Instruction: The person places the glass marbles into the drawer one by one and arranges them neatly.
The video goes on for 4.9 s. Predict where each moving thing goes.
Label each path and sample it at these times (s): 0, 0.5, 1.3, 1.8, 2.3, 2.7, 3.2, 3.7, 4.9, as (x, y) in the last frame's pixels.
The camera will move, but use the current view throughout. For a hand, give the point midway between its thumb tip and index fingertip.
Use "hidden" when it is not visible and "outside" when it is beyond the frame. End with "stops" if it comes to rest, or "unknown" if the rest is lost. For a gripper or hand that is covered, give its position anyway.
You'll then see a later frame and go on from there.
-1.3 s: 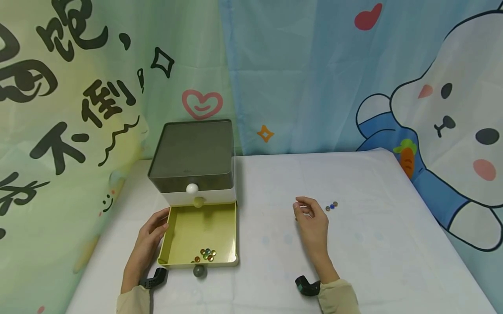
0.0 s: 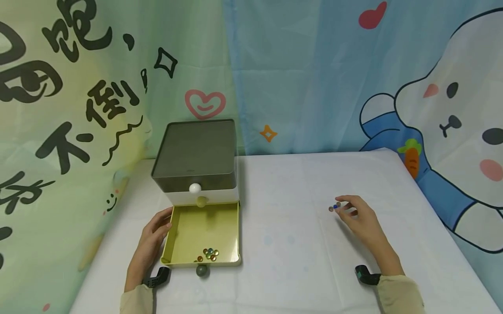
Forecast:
amber glass marble: (339, 204) (339, 204) (339, 204) (339, 203) (333, 198) (320, 199) (294, 200) (263, 205) (226, 214)
right hand: (340, 203) (341, 204) (342, 204) (341, 203) (337, 200) (324, 198) (298, 200) (269, 206) (234, 216)

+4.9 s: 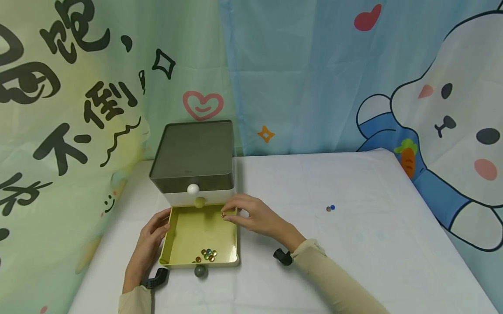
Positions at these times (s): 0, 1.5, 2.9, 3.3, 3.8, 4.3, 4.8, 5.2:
amber glass marble: (224, 215) (215, 227) (210, 246) stops
right hand: (232, 216) (222, 227) (222, 224) (223, 221) (232, 214) (250, 205) (267, 201) (285, 200)

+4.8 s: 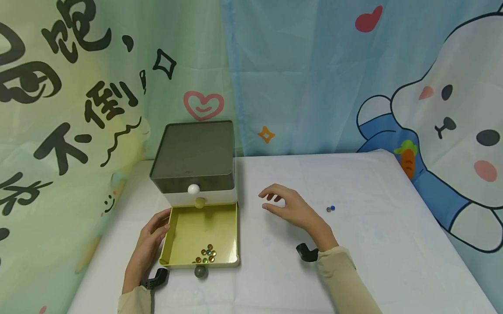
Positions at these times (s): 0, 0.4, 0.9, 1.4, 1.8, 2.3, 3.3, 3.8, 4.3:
blue glass marble: (332, 208) (332, 208) (332, 208) (332, 208) (332, 208) (332, 208) (333, 206) (333, 206) (326, 194)
right hand: (267, 202) (285, 200) (309, 200) (328, 204) (335, 206) (337, 206) (336, 206) (336, 206) (329, 194)

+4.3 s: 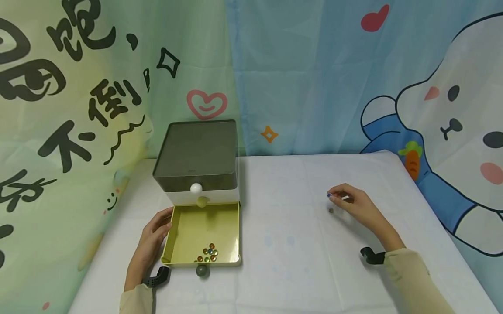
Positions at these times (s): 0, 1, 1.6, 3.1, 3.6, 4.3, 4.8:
blue glass marble: (329, 194) (279, 198) (255, 200) (212, 215) (206, 223) (202, 229) (205, 227)
right hand: (332, 195) (284, 198) (260, 202) (219, 216) (212, 223) (210, 229) (214, 228)

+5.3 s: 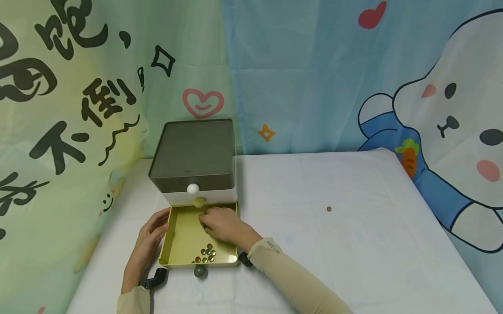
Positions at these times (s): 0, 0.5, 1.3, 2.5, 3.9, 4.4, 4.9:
right hand: (213, 227) (212, 224) (220, 224) (273, 204) (335, 200) (333, 207) (332, 208)

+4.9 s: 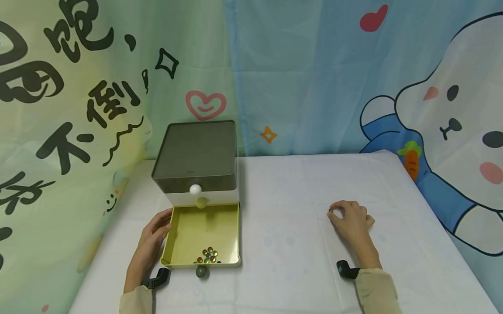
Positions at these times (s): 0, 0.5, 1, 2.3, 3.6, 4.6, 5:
amber glass marble: (330, 210) (324, 210) (296, 208) (204, 220) (187, 231) hidden hidden
right hand: (334, 209) (327, 209) (299, 208) (211, 222) (195, 230) (207, 232) (202, 240)

